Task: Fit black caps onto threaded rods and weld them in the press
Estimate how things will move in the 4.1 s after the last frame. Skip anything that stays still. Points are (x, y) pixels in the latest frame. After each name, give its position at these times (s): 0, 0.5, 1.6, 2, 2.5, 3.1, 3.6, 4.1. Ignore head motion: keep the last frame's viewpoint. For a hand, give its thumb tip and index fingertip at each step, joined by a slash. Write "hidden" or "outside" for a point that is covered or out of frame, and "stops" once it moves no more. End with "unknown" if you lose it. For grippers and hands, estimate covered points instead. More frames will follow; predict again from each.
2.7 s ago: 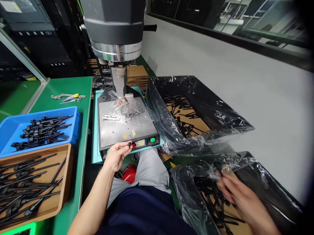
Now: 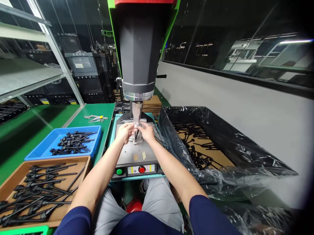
clear plastic film: hidden hidden (138, 131) (136, 130) (136, 130) (136, 130) (138, 132) (146, 132)
left hand: (135, 124)/(133, 124) (132, 121)/(131, 121) (134, 132)/(132, 133) (122, 140)/(120, 140) (119, 171)/(112, 164) (115, 165)/(109, 162) (129, 136)/(125, 134) (134, 131)/(130, 132)
right hand: (138, 127)/(138, 123) (138, 124)/(137, 125) (142, 140)/(142, 134) (157, 152)/(157, 150) (164, 166)/(170, 159) (165, 168)/(171, 161) (165, 156)/(164, 155) unknown

